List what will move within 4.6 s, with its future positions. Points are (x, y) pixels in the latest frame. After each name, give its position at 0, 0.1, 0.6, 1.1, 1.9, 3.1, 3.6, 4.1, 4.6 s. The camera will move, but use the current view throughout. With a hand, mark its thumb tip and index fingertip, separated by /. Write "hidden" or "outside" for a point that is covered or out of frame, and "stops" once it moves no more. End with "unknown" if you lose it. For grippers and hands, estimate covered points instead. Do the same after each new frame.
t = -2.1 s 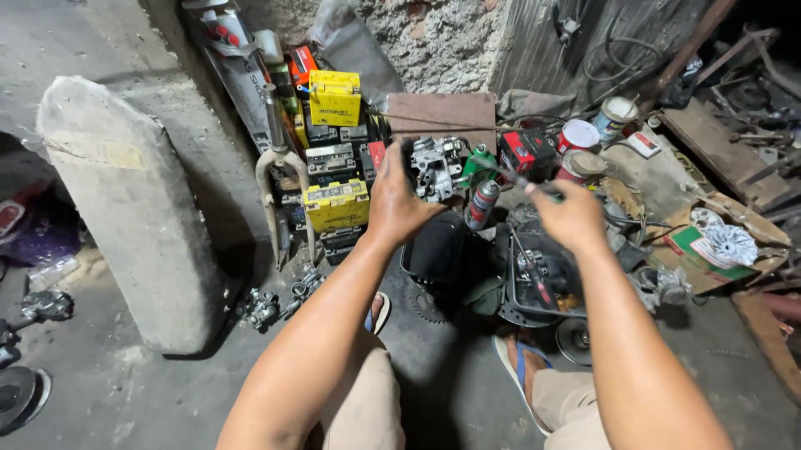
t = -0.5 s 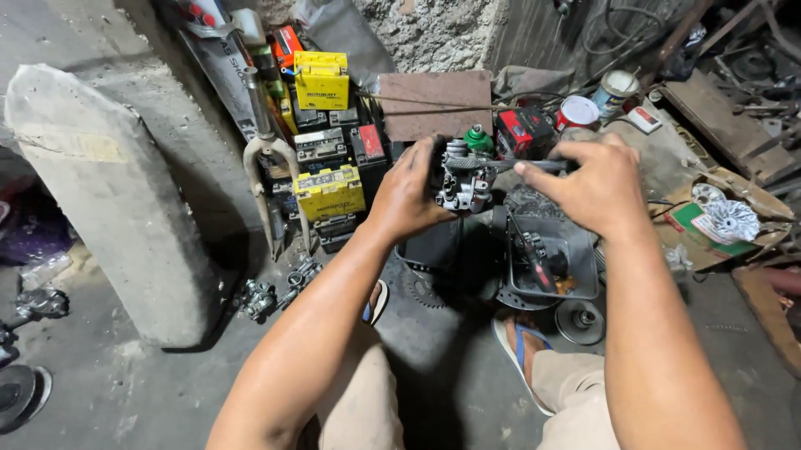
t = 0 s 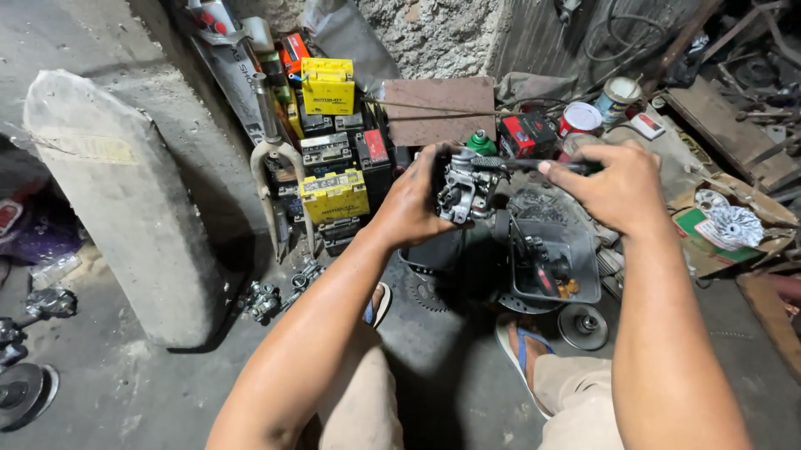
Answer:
silver metal carburetor: (463, 186) (466, 187) (470, 194) (472, 181) (455, 175) stops
green and grey toothbrush: (532, 164) (537, 164) (548, 160) (548, 153) (534, 165) (526, 164) (527, 166) (528, 162) (536, 156)
left hand: (464, 218)/(449, 144) (468, 227)/(451, 146) (471, 227)/(456, 149) (455, 220)/(455, 145) (446, 209)/(445, 136) (450, 210)/(444, 141) (451, 211)/(448, 141) (452, 208)/(446, 143) (455, 203)/(451, 138)
right hand: (549, 174)/(583, 151) (553, 173)/(579, 156) (569, 171)/(593, 149) (566, 163)/(598, 156) (550, 178)/(588, 159) (546, 170)/(576, 172) (544, 169)/(572, 181) (537, 165)/(567, 170) (560, 165)/(587, 174)

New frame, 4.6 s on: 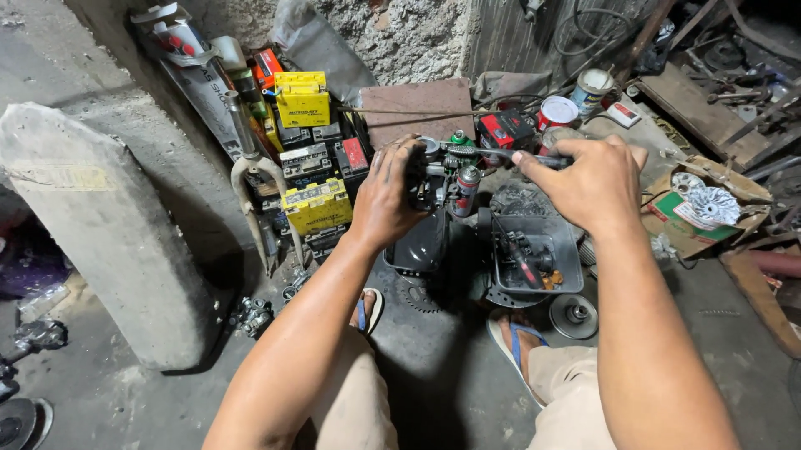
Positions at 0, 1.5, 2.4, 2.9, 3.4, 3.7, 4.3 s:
silver metal carburetor: (427, 176) (451, 166) (422, 164) (421, 170) (426, 176) (423, 178) (421, 181)
green and grey toothbrush: (506, 154) (485, 122) (482, 131) (484, 163) (491, 159) (473, 163) (476, 167)
left hand: (432, 205)/(421, 142) (446, 186)/(441, 147) (436, 187)/(409, 163) (436, 193)/(395, 150) (434, 185)/(397, 158) (439, 184)/(395, 163) (443, 193)/(393, 172)
right hand: (528, 161)/(556, 168) (461, 171)/(468, 171) (498, 151)/(488, 162) (499, 153)/(531, 166) (511, 158)/(540, 173) (487, 163)/(519, 174) (490, 168)/(519, 175)

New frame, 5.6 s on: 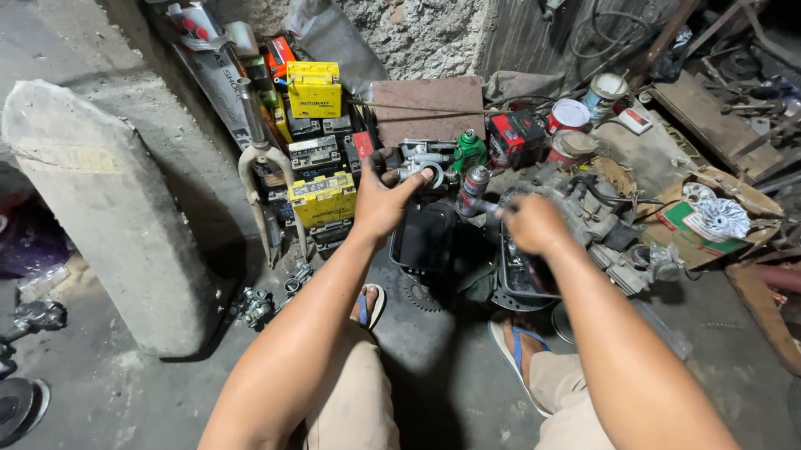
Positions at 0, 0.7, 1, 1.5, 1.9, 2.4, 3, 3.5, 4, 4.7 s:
silver metal carburetor: (422, 166) (407, 151) (395, 146) (390, 142) (388, 142) (397, 146) (406, 151) (411, 154) (407, 155) (399, 144)
green and grey toothbrush: (496, 209) (495, 192) (480, 158) (459, 169) (460, 164) (470, 162) (461, 168) (473, 156) stops
left hand: (427, 171)/(386, 154) (411, 164)/(373, 149) (402, 158)/(364, 143) (406, 159)/(351, 138) (393, 150)/(363, 148) (396, 145)/(376, 149) (385, 144)/(383, 155) (390, 147)/(382, 160) (386, 145)/(383, 158) (398, 146)/(377, 152)
right hand: (503, 216)/(511, 214) (509, 200)/(516, 199) (498, 167)/(509, 186) (478, 183)/(490, 204) (473, 174)/(495, 186) (486, 173)/(499, 189) (481, 179)/(495, 191) (491, 174)/(507, 186) (492, 171)/(508, 184) (495, 168)/(511, 185)

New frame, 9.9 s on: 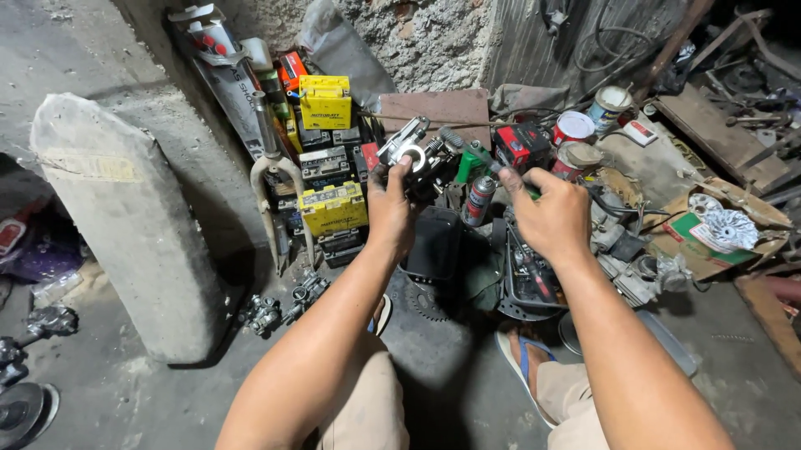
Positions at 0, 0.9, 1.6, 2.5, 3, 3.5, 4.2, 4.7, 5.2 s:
silver metal carburetor: (414, 155) (416, 155) (425, 154) (412, 148) (427, 157) (432, 162) (440, 168) (439, 166) (431, 163)
green and grey toothbrush: (492, 164) (479, 236) (486, 173) (491, 175) (490, 174) (507, 161) (502, 176) (515, 166) (504, 177)
left hand: (406, 153)/(391, 160) (392, 144)/(401, 156) (434, 159)/(411, 153) (431, 162)/(389, 145) (457, 178)/(397, 144) (461, 193)/(409, 141) (456, 207)/(421, 146) (450, 201)/(407, 142) (447, 196)/(402, 136)
right hand: (507, 176)/(519, 195) (486, 243)/(492, 241) (501, 181)/(512, 200) (507, 186)/(517, 205) (505, 183)/(522, 197) (522, 174)/(533, 194) (518, 188)/(536, 189) (530, 179)/(538, 192) (525, 188)/(537, 204)

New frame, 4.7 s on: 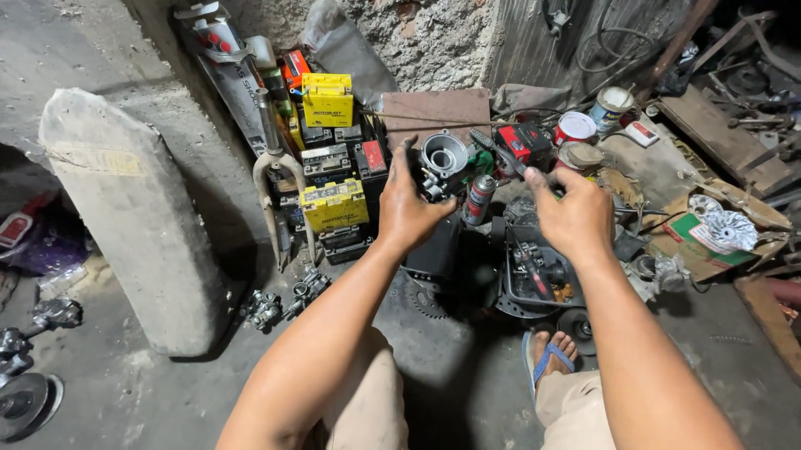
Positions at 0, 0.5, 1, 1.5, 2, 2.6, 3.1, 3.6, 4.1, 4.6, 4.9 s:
silver metal carburetor: (442, 165) (434, 162) (448, 169) (461, 173) (461, 172) (450, 167) (450, 169) (436, 163) (453, 170) (458, 171) (447, 169)
green and grey toothbrush: (518, 165) (507, 176) (497, 185) (505, 179) (510, 170) (524, 174) (514, 174) (513, 168) (504, 163) (510, 165) (521, 177)
left hand: (452, 199)/(411, 140) (450, 195)/(406, 134) (455, 201)/(418, 132) (464, 209)/(431, 130) (464, 208)/(431, 129) (454, 202)/(415, 128) (457, 201)/(419, 125) (446, 197)/(395, 129) (458, 206)/(416, 133) (459, 208)/(418, 134) (452, 203)/(407, 130)
right hand: (533, 179)/(541, 192) (528, 187)/(539, 203) (514, 194)/(527, 203) (521, 188)/(536, 197) (524, 179)/(538, 190) (547, 184)/(560, 199) (536, 189)/(545, 185) (533, 185)/(539, 187) (523, 179)/(532, 186) (530, 180)/(539, 187) (545, 194)/(557, 195)

